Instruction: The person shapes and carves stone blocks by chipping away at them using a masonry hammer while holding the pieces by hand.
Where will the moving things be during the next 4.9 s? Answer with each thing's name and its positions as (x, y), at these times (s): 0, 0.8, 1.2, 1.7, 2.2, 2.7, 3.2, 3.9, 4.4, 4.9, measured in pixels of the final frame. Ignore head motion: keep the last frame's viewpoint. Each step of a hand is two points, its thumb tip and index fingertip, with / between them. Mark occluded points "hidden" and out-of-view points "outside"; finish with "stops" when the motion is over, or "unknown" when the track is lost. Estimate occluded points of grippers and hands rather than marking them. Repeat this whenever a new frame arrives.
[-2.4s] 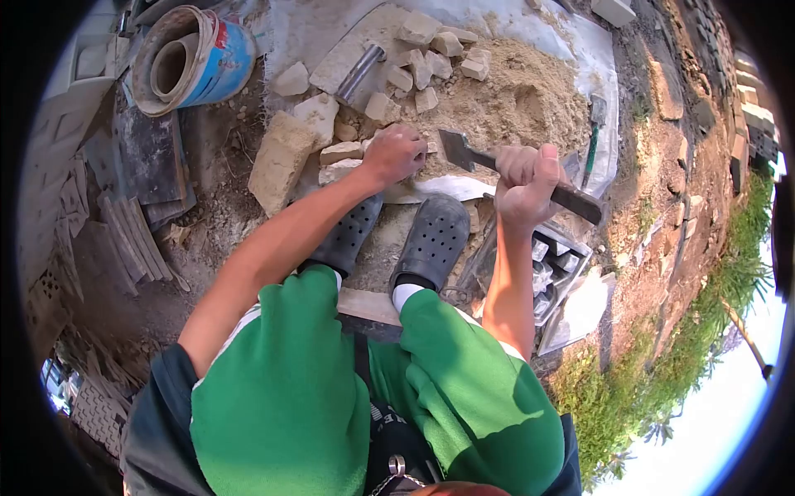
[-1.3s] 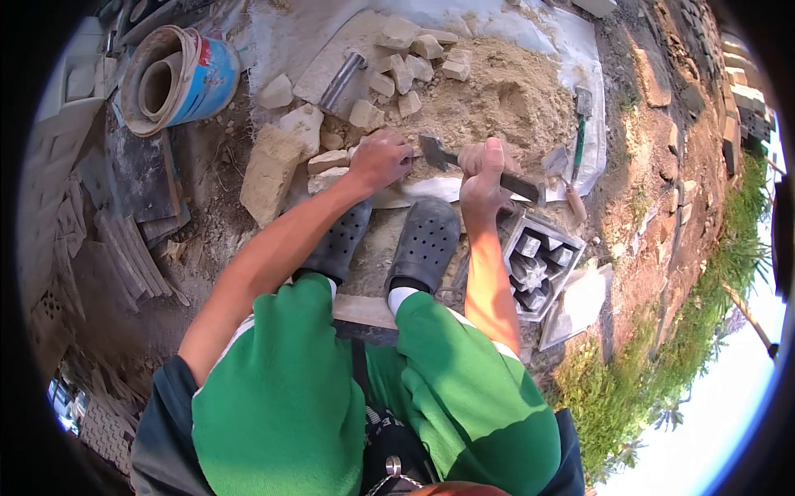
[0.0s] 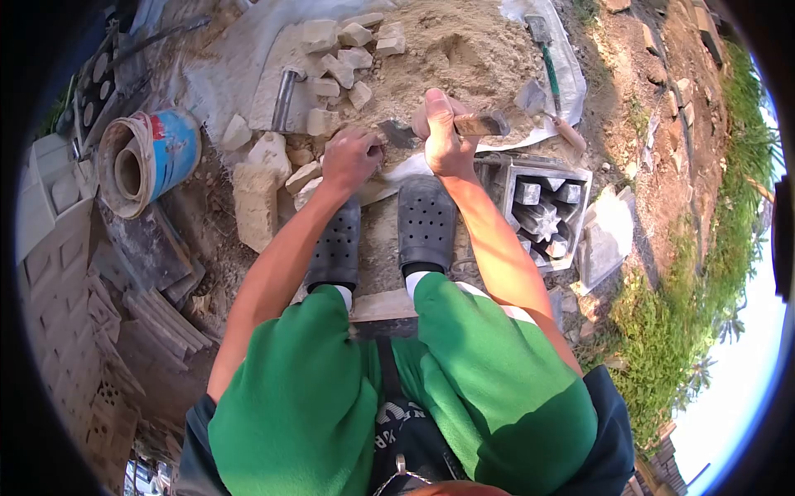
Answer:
flat-bladed metal masonry hammer: (442, 128) (476, 119) (457, 114) (445, 130) (434, 128) (430, 130) (436, 132) (453, 116) (423, 159) (445, 160)
small pale stone block: (371, 161) (375, 156) (374, 155) (375, 151) (372, 149) (359, 152) (332, 149) (336, 152) stops
left hand: (377, 149)/(375, 145) (377, 149)/(376, 143) (378, 148)/(376, 142) (377, 148)/(375, 143) (375, 149)/(368, 146) (363, 150)/(357, 146) (340, 140)/(330, 141) stops
right hand: (429, 93)/(431, 128) (467, 71)/(467, 119) (443, 71)/(443, 121) (435, 96)/(440, 134) (423, 95)/(427, 130) (418, 96)/(427, 134) (440, 91)/(447, 125) (460, 73)/(463, 110) (419, 122)/(428, 162) (438, 130)/(450, 166)

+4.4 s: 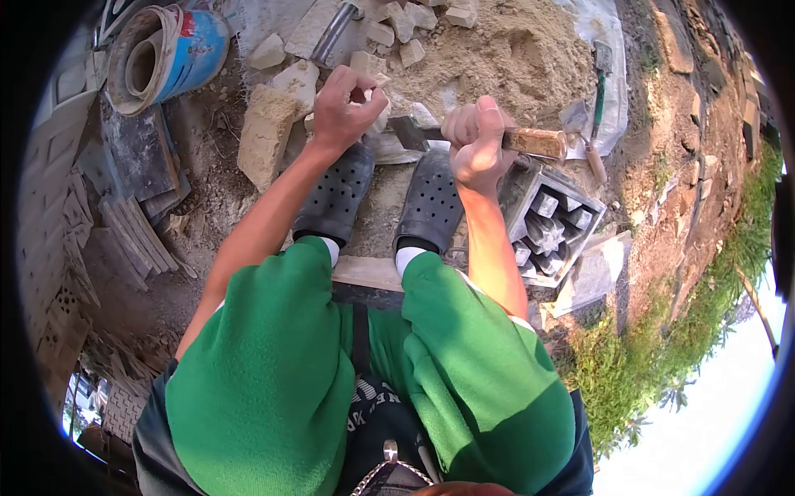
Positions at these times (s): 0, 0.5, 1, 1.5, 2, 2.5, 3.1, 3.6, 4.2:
flat-bladed metal masonry hammer: (476, 138) (497, 146) (529, 119) (476, 112) (471, 103) (512, 118) (538, 138) (523, 123) (502, 119)
small pale stone block: (375, 105) (379, 103) (396, 117) (403, 119) (400, 120) (406, 118) stops
left hand: (378, 92)/(370, 88) (385, 92)/(376, 89) (397, 104)/(394, 98) (401, 113)/(402, 98) (400, 114)/(396, 104) (401, 109)/(401, 101) (399, 109)/(401, 102) (400, 109)/(399, 104) (402, 117)/(399, 105)
right hand: (486, 99)/(479, 142) (503, 114)/(498, 154) (555, 86)/(543, 123) (470, 73)/(469, 112) (463, 63)/(462, 103) (525, 86)/(514, 122) (561, 106)/(532, 139) (541, 88)/(523, 128) (512, 84)/(493, 112)

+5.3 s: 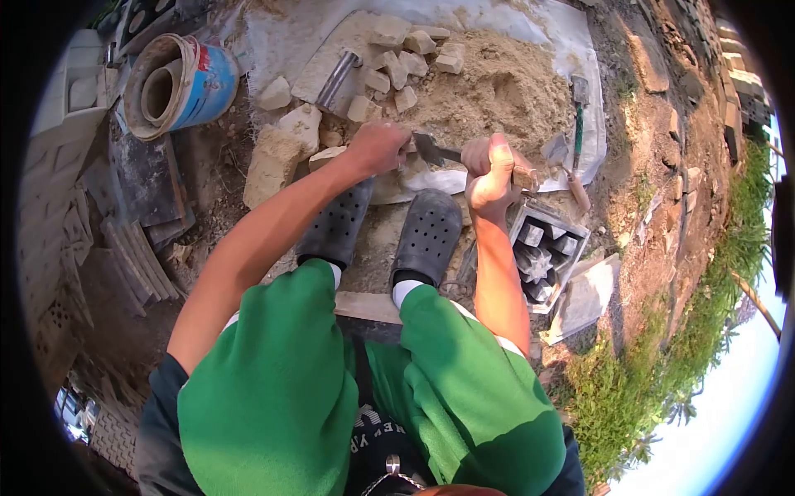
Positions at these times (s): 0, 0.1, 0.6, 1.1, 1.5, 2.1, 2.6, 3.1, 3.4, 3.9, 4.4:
flat-bladed metal masonry hammer: (472, 159) (480, 162) (480, 163) (490, 165) (489, 160) (507, 172) (487, 163) (468, 160) (529, 179) (520, 176) (491, 172)
right hand: (494, 137)/(486, 171) (511, 138)/(500, 173) (506, 140)/(496, 177) (530, 140)/(511, 179) (517, 134)/(502, 168) (554, 147)/(534, 187) (513, 135)/(493, 167) (485, 134)/(469, 165) (567, 151)/(540, 190) (547, 145)/(522, 180) (500, 141)/(488, 175)

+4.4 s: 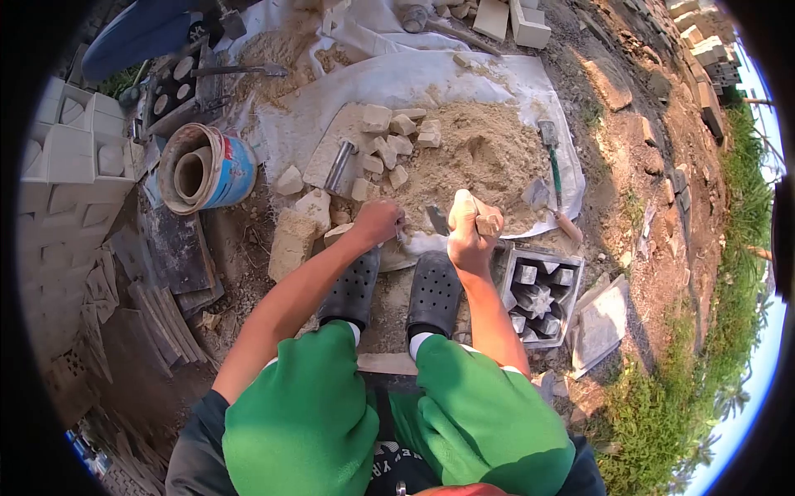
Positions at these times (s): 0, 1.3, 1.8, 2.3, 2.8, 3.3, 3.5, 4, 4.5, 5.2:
flat-bladed metal masonry hammer: (462, 221) (479, 212) (484, 228) (474, 228) (475, 215) (466, 217) (452, 220) (457, 221) (454, 205) (449, 215)
right hand: (462, 195)/(462, 224) (482, 182)/(477, 216) (482, 201)/(482, 232) (481, 199)/(473, 229) (488, 183)/(476, 216) (476, 187)/(465, 219) (457, 196)/(458, 224) (460, 194)/(455, 222) (454, 174)/(451, 204) (449, 188)/(445, 215)

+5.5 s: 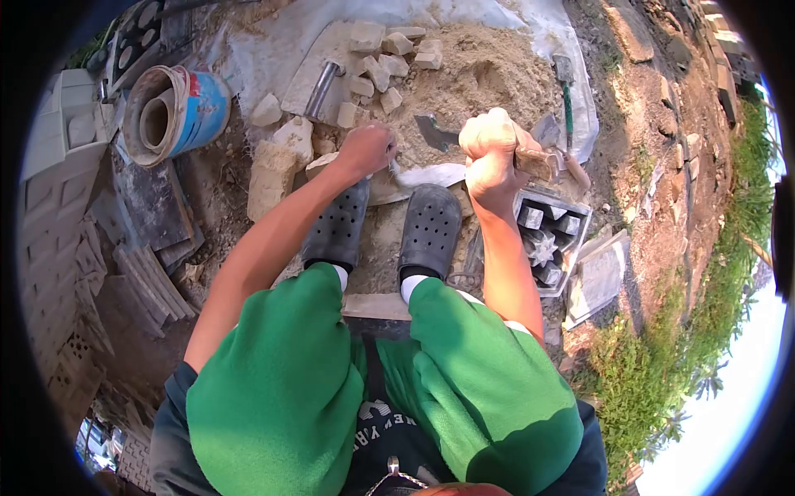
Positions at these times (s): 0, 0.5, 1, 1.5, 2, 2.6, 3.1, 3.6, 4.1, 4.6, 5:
flat-bladed metal masonry hammer: (486, 146) (481, 149) (469, 156) (445, 154) (467, 154) (448, 154) (448, 149) (448, 149) (459, 140) (476, 140) (451, 143)
small pale stone block: (393, 150) (397, 148) (395, 150) (392, 150) (394, 149) (392, 149) (390, 145) (388, 146) (389, 146) (386, 144) (375, 147)
left hand: (393, 150)/(389, 147) (399, 149)/(395, 144) (396, 158)/(388, 148) (393, 156)/(387, 149) (398, 151)/(395, 146) (396, 151)/(391, 144) (392, 150)/(387, 138) (392, 149)/(386, 136) (397, 152)/(385, 141) (394, 142)/(387, 134) (383, 131)/(391, 124)
right hand: (496, 113)/(492, 152) (498, 120)/(482, 156) (478, 123)/(469, 163) (449, 125)/(446, 158) (483, 125)/(471, 161) (451, 128)/(455, 160) (446, 121)/(445, 152) (458, 118)/(444, 151) (465, 108)/(459, 142) (490, 106)/(474, 140) (455, 117)/(448, 152)

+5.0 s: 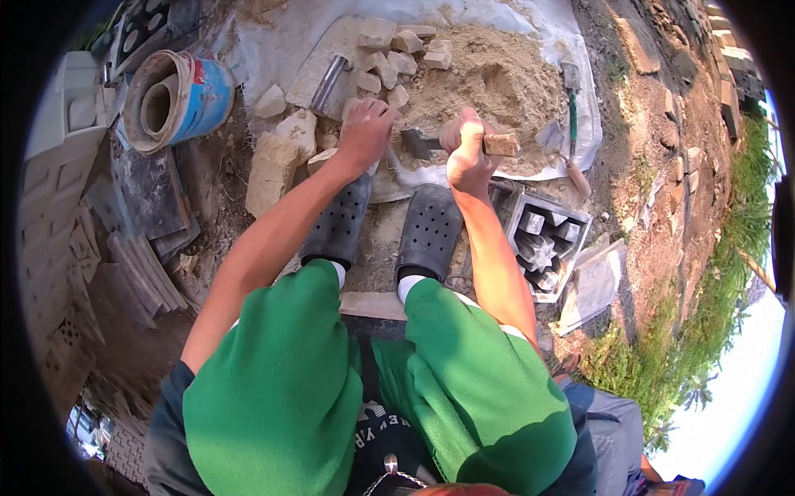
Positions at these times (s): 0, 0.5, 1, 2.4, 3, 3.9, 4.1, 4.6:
flat-bladed metal masonry hammer: (460, 144) (467, 147) (474, 149) (560, 181) (569, 191) (559, 188) (558, 184) (525, 164)
small pale stone block: (379, 144) (377, 145) (376, 147) (354, 146) stops
small beige stone lump: hidden hidden hidden hidden hidden (455, 117) (436, 136) (411, 149)
left hand: (389, 128)/(397, 122) (385, 124)/(396, 117) (383, 127)/(395, 119) (416, 177)/(405, 147) (408, 172)/(427, 155) (454, 119)/(454, 118) (438, 135)/(442, 132) (414, 147)/(415, 141)
right hand: (465, 118)/(455, 153) (469, 115)/(466, 151) (469, 124)/(479, 160) (585, 165)/(574, 192) (597, 180)/(579, 202) (587, 175)/(575, 187) (585, 168)/(571, 193) (541, 137)/(535, 173)

